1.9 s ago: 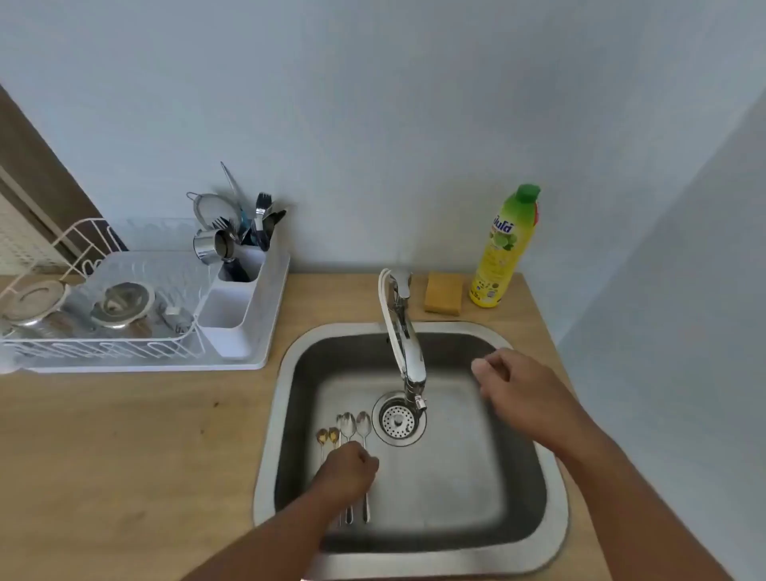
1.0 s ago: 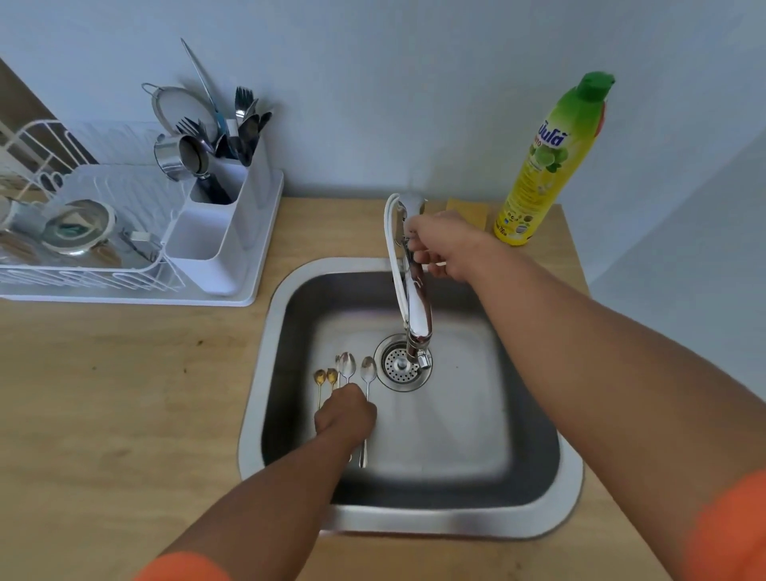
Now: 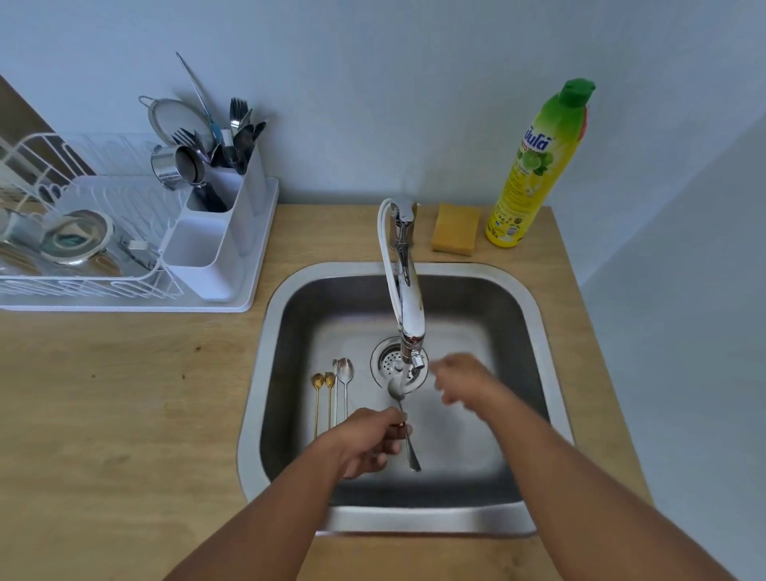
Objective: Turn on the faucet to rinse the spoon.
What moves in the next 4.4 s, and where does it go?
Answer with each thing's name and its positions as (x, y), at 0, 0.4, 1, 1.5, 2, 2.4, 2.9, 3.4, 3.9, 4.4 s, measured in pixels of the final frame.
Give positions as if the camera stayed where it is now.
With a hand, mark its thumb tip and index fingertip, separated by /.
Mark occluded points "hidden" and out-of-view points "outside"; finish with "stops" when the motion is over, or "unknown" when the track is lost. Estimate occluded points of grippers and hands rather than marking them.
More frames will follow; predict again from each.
long silver spoon: (405, 423) (410, 432) (429, 422) (432, 426) (433, 419) (433, 415) (432, 414) (443, 417) (432, 414) (434, 415)
left hand: (403, 416)/(409, 431) (396, 414)/(401, 426) (386, 373)/(407, 382) (398, 373)/(407, 382) (412, 389)/(413, 398) (390, 391)/(413, 394) (390, 362)/(418, 373) (404, 384)/(423, 387) (406, 380)/(414, 389) (404, 381)/(413, 383)
right hand: (434, 366)/(437, 384) (405, 397)/(401, 406) (412, 400)/(408, 413) (414, 399)/(408, 410) (423, 407)/(416, 415) (421, 407)/(410, 407) (422, 404)/(412, 408) (432, 408)/(420, 412) (418, 403)/(410, 407) (421, 402)/(411, 412)

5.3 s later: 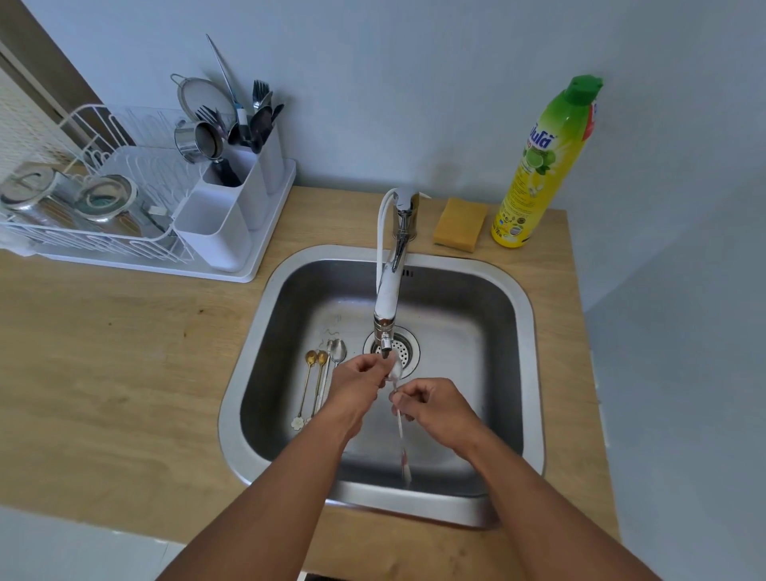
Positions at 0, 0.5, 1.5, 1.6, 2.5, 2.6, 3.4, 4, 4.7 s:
long silver spoon: (400, 419) (410, 407) (415, 406) (413, 406) (402, 416) (393, 406) (376, 380) (382, 380) (385, 381)
left hand: (395, 352)/(392, 363) (367, 359)/(381, 360) (376, 352)/(392, 344) (378, 353)/(390, 351) (379, 354)/(383, 366) (375, 368)/(387, 381) (372, 376)/(384, 389) (382, 371)/(393, 385) (378, 396)/(393, 407)
right hand: (393, 397)/(391, 404) (396, 388)/(394, 400) (402, 388)/(397, 397) (399, 389)/(394, 397) (390, 383)/(389, 392) (391, 373)/(387, 381) (383, 361)/(379, 365) (393, 361)/(387, 367) (385, 366)/(383, 371)

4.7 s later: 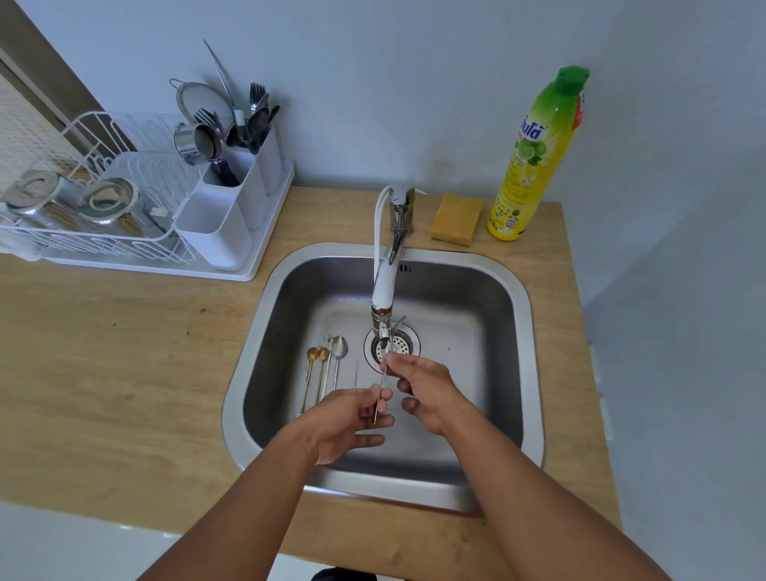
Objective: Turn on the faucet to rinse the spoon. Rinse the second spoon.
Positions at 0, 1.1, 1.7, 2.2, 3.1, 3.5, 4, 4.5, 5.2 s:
long silver spoon: (384, 373) (424, 392) stops
long silver spoon: (335, 386) (336, 381) (365, 383) (393, 407) (404, 389) (406, 391) stops
left hand: (379, 388)/(394, 399) (340, 380)/(335, 389) (364, 378)/(360, 393) (387, 397)/(384, 403) (382, 361)/(390, 361) (374, 348)/(392, 361) (388, 342)/(391, 358) (377, 352)/(397, 358) (381, 351)/(394, 359)
right hand: (385, 359)/(383, 364) (427, 384)/(428, 389) (398, 371)/(402, 383) (386, 385)/(392, 386) (396, 380)/(397, 386) (399, 377)/(396, 381) (402, 375)/(398, 378) (396, 381)/(397, 389) (397, 380)/(392, 388)

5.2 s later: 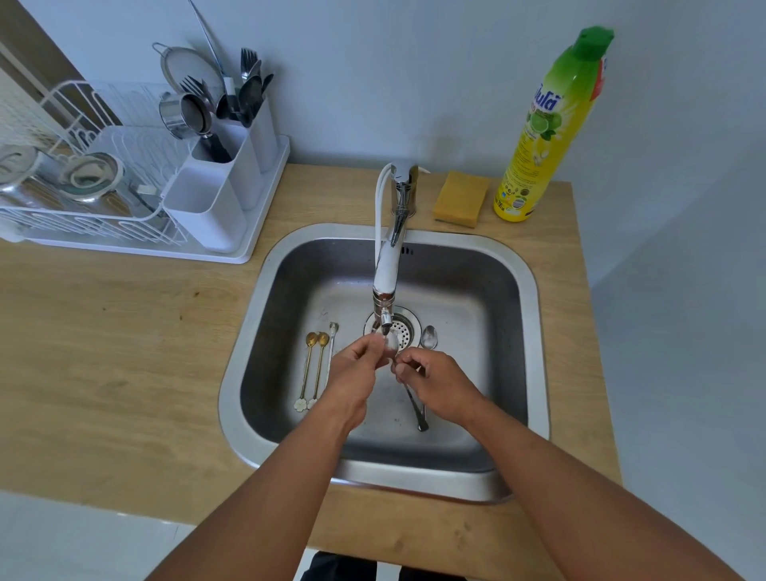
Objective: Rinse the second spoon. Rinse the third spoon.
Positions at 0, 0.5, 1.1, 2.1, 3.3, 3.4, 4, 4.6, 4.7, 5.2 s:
long silver spoon: (407, 382) (406, 379) (404, 379) (406, 391) (384, 349) (385, 342) (381, 364) (395, 373) (413, 365) (426, 376)
left hand: (382, 336)/(395, 345) (387, 326)/(384, 351) (383, 340)/(400, 350) (375, 341)/(379, 330) (375, 353)/(390, 370) (370, 362)/(384, 375) (382, 344)/(388, 357) (389, 388)/(401, 393) (385, 383)/(390, 386) (336, 357)/(334, 362)
right hand: (398, 366)/(393, 374) (397, 369)/(396, 379) (396, 364)/(396, 379) (394, 368)/(392, 381) (390, 332)/(387, 332) (392, 322)/(390, 326) (375, 332)/(372, 333) (392, 348)/(390, 349) (409, 345)/(408, 347) (450, 370)/(445, 373)

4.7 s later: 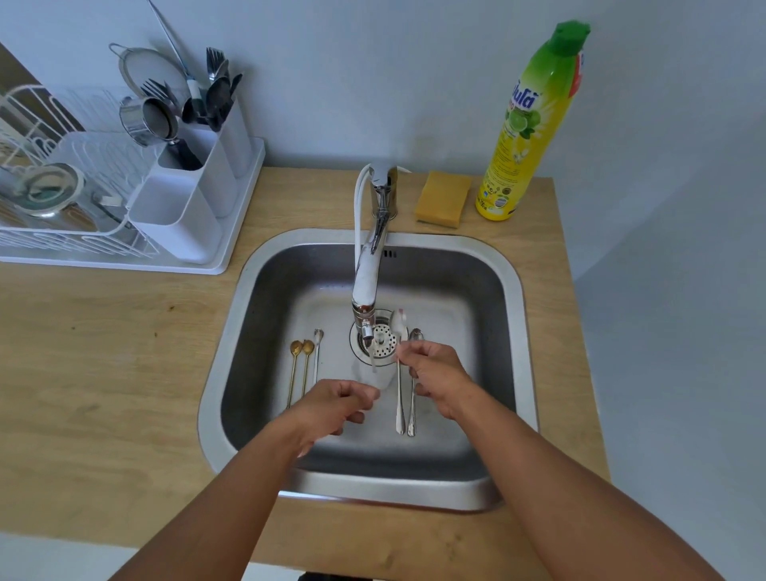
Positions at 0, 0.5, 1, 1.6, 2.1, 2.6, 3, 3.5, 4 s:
long silver spoon: (400, 371) (414, 382) stops
slim silver spoon with small bowl: (315, 381) (314, 381) (310, 381) (313, 382) (314, 386) (330, 392) (364, 399) (405, 408) (415, 400)
left hand: (372, 392)/(377, 394) (322, 366)/(320, 371) (322, 372)/(310, 372) (315, 368)/(313, 372) (319, 370)/(307, 377) (336, 373)/(321, 374) (362, 378)/(354, 377) (377, 356)/(380, 360) (377, 368)/(380, 362)
right hand: (396, 351)/(395, 353) (439, 373)/(434, 378) (441, 365)/(439, 372) (434, 360)/(434, 369) (416, 353)/(415, 363) (392, 360)/(388, 369) (360, 372)/(360, 376) (385, 385)/(388, 396) (385, 379)/(386, 385)

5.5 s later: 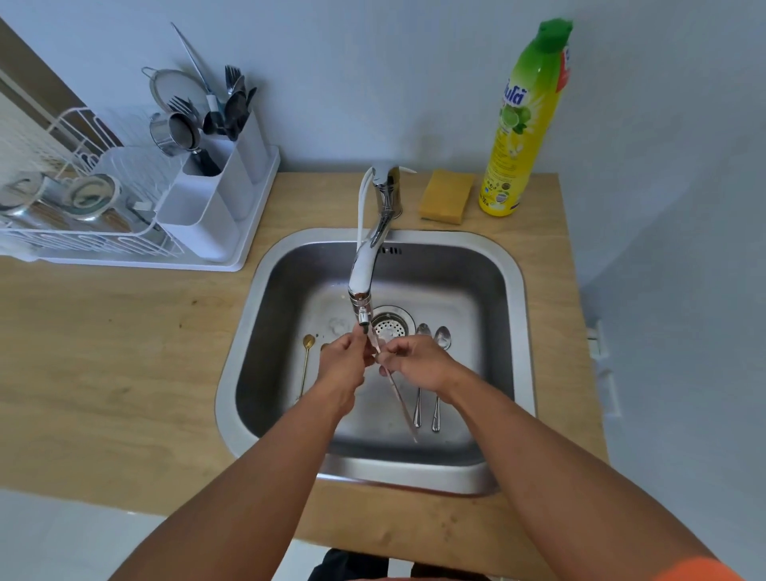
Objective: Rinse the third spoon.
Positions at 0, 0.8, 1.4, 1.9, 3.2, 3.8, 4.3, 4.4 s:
slim silver spoon with small bowl: (393, 383) (408, 376) (401, 376) (400, 383) (382, 369) (362, 352) (363, 354) (361, 358)
right hand: (378, 359)/(377, 364) (386, 355)/(383, 360) (372, 359)/(368, 356) (383, 355)/(376, 361) (379, 339)/(371, 344) (371, 337)/(369, 338) (378, 333)/(376, 332) (378, 332)/(375, 332)

